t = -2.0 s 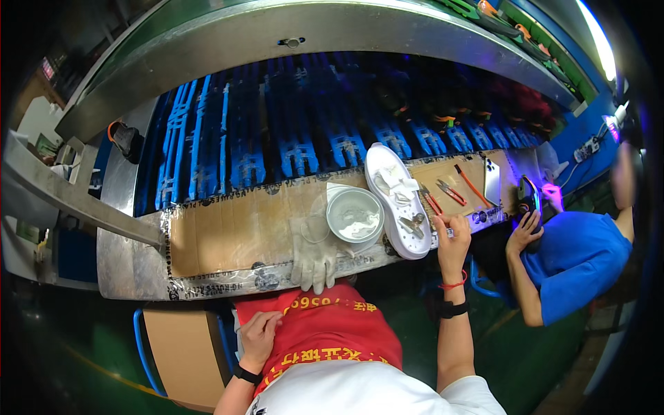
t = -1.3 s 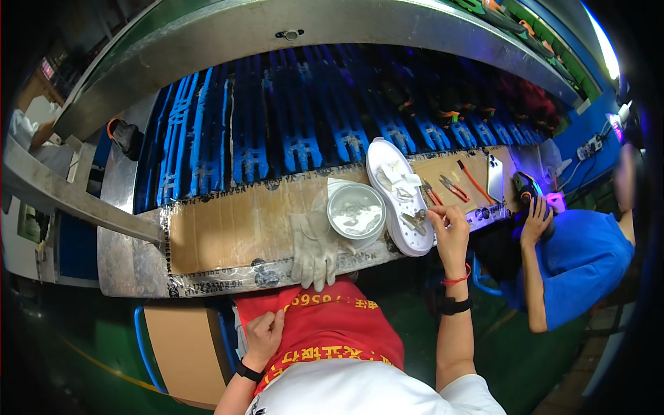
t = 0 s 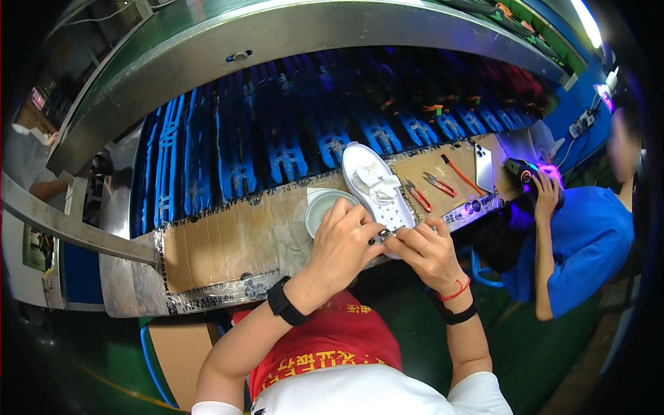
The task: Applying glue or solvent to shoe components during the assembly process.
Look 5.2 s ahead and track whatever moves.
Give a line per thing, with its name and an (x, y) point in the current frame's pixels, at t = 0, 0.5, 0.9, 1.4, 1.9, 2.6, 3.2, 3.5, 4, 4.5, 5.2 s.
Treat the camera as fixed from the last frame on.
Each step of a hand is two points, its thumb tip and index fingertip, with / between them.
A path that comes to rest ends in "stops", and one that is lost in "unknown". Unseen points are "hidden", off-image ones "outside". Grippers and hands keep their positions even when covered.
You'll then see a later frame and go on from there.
metal binder clip: (382, 237) (381, 232) (382, 241) (390, 242) (387, 245) (382, 240) (340, 215) (318, 215) (317, 222) stops
red-handled pliers: (417, 195) (417, 195) (417, 195) (417, 188) (398, 164) (387, 164) (403, 152) (378, 204) (349, 228) stops
small white cloth strip: hidden hidden hidden hidden hidden (367, 178) (375, 151) (353, 197) (320, 213) stops
left hand: (376, 248)/(382, 225) (375, 242)/(376, 224) (375, 254)/(376, 235) (384, 254)/(388, 234) (382, 256)/(383, 237) (376, 252)/(375, 233) (334, 219)/(328, 207) (307, 220)/(304, 211) (305, 227)/(303, 218) (303, 226)/(300, 217) (299, 224)/(296, 215)
right hand: (398, 249)/(395, 239) (434, 205)/(428, 196) (416, 193)/(426, 195) (417, 194)/(424, 196) (397, 171)/(406, 172) (390, 171)/(397, 166) (404, 161)/(413, 159) (380, 216)/(385, 217) (352, 241)/(360, 244) (348, 234)/(357, 242) (348, 237)/(353, 240)

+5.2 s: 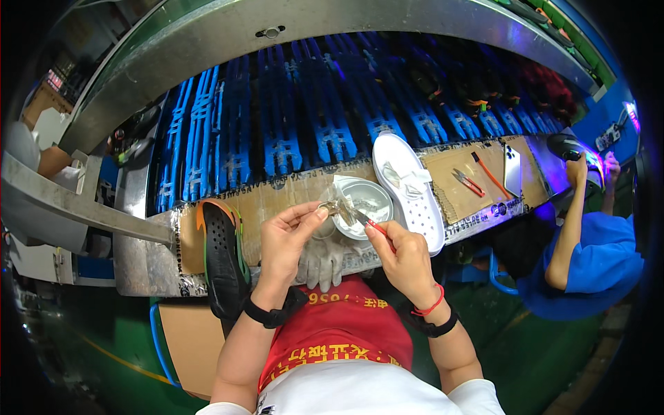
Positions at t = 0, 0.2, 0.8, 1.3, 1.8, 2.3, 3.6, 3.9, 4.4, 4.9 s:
metal binder clip: (337, 211) (335, 211) (334, 212) (324, 203) (322, 203) (327, 204) (324, 206) (331, 224) (338, 238) (345, 242)
red-handled pliers: (371, 224) (369, 223) (368, 217) (379, 219) (364, 229) (368, 225) (363, 216) (383, 212) (367, 242) (370, 234)
small white cloth strip: (341, 200) (339, 198) (342, 199) (360, 197) (338, 204) (341, 201) (337, 192) (362, 187) (340, 223) (338, 215)
left hand: (322, 214)/(320, 204) (320, 215)/(320, 205) (321, 214)/(322, 206) (310, 209)/(309, 197) (311, 210)/(307, 197) (315, 212)/(311, 199) (319, 219)/(315, 204) (315, 241)/(314, 221) (319, 257)/(325, 244) (326, 260)/(334, 246)
right hand: (371, 232)/(377, 236) (370, 231)/(376, 238) (369, 228)/(373, 232) (381, 230)/(382, 234) (368, 238)/(370, 240) (369, 233)/(374, 238) (364, 226)/(370, 231) (388, 222)/(383, 236) (373, 251)/(378, 255) (370, 244)/(383, 250)

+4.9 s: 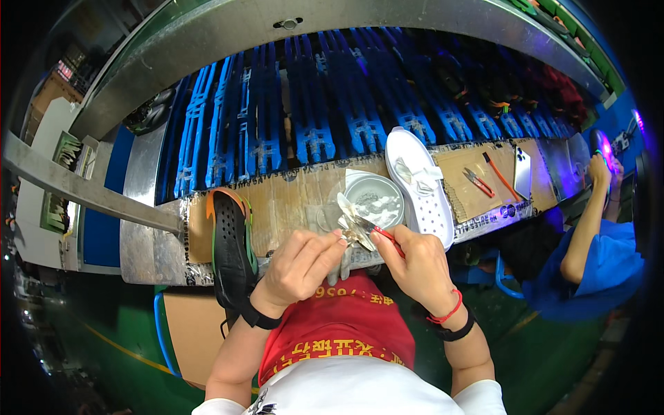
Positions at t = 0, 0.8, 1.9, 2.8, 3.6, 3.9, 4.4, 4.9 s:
small white cloth strip: (347, 209) (349, 215) (350, 221) (351, 220) (347, 219) (348, 216) (348, 222) (348, 222)
right hand: (376, 239)/(389, 246) (383, 242)/(398, 249) (382, 244)/(399, 252) (389, 247)/(396, 249) (385, 244)/(394, 246) (383, 242)/(399, 248) (381, 248)/(402, 254) (382, 250)/(406, 260)

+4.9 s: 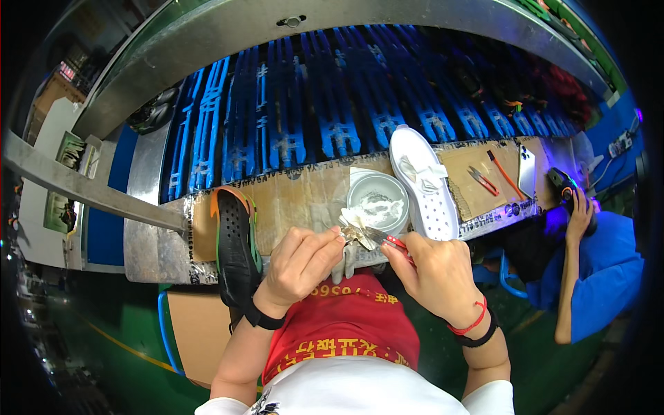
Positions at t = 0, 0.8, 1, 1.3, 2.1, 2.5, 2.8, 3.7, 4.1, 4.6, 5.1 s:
metal binder clip: (352, 234) (349, 230) (347, 230) (341, 226) (333, 225) (339, 229) (341, 221) (350, 237) (353, 239) stops
red-handled pliers: (387, 240) (400, 221) (396, 227) (387, 236) (434, 199) (434, 150) (439, 153) (392, 231) (394, 233) (393, 236) (393, 238)
small white cloth strip: (354, 221) (369, 202) (363, 207) (350, 219) (346, 221) (352, 226) (354, 219) (362, 232) (364, 234) (365, 239) (366, 240)
left hand: (333, 249)/(339, 240) (340, 249)/(332, 225) (337, 242)/(330, 224) (331, 237)/(327, 223) (319, 232)/(318, 223) (325, 237)/(323, 228) (328, 230)/(325, 220) (335, 249)/(334, 230) (337, 252)/(336, 233) stops
right hand: (388, 249)/(411, 259) (404, 233)/(413, 236) (400, 236)/(406, 239) (390, 246)/(400, 246) (440, 209)/(448, 218) (433, 157)/(445, 166) (438, 157)/(452, 162) (401, 236)/(402, 244) (401, 235)/(405, 252) (402, 239)/(405, 255) (402, 242)/(408, 255)

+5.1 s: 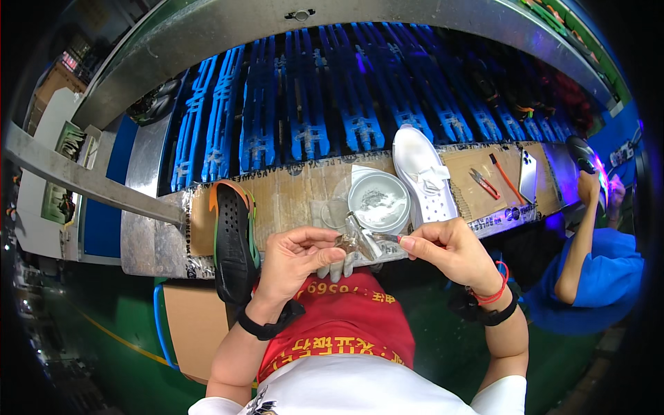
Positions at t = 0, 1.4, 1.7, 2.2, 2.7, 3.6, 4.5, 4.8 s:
metal binder clip: (353, 242) (346, 235) (355, 230) (353, 232) (391, 226) (382, 205) stops
red-handled pliers: (393, 239) (451, 170) (455, 176) (455, 181) stops
small white cloth strip: (366, 240) (360, 235) (367, 231) hidden hidden (371, 200) stops
black, orange and green shoe sole: (236, 241) (236, 241) (236, 241) (236, 241) (236, 241) (287, 219) (271, 223) (266, 209)
left hand: (338, 253)/(336, 234) (332, 247)/(331, 230) (340, 243)/(339, 224) (357, 246)/(350, 223) (229, 227)/(218, 217) (277, 254)/(265, 255) (252, 275)/(269, 238) (223, 241)/(275, 216)
right hand: (403, 243)/(408, 256) (452, 178)/(460, 175) (459, 176)/(465, 170) (384, 241)/(369, 239) (401, 236)/(403, 232) (389, 202)/(395, 199) stops

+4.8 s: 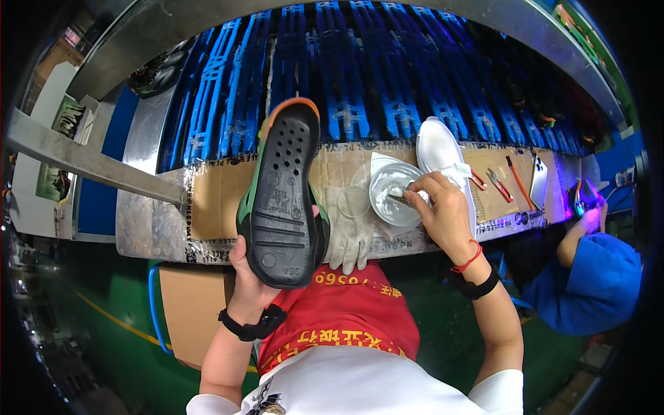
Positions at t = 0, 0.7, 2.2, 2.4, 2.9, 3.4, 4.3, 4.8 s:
metal binder clip: (400, 198) (374, 222) (380, 232) (377, 228) (376, 213) (375, 243) (377, 239) (383, 245)
small white cloth strip: (390, 192) (362, 227) (368, 239) (365, 233) (365, 215) (365, 245) (366, 244) (372, 248)
black, orange and green shoe sole: (283, 194) (276, 173) (286, 172) (290, 174) (299, 180) (296, 180) (267, 180) (238, 225)
left hand: (237, 231)/(293, 203) (336, 287)/(288, 191) (344, 297)/(278, 186) (345, 302)/(280, 183) (348, 312)/(289, 186) (349, 308)/(282, 184) (342, 309)/(297, 212) (292, 248)/(344, 233)
right hand: (411, 194)/(416, 192) (387, 231)/(387, 217) (391, 241)/(390, 227) (389, 239)/(391, 225) (390, 221)/(397, 209) (395, 258)/(393, 243) (390, 250)/(395, 237) (395, 245)/(399, 236)

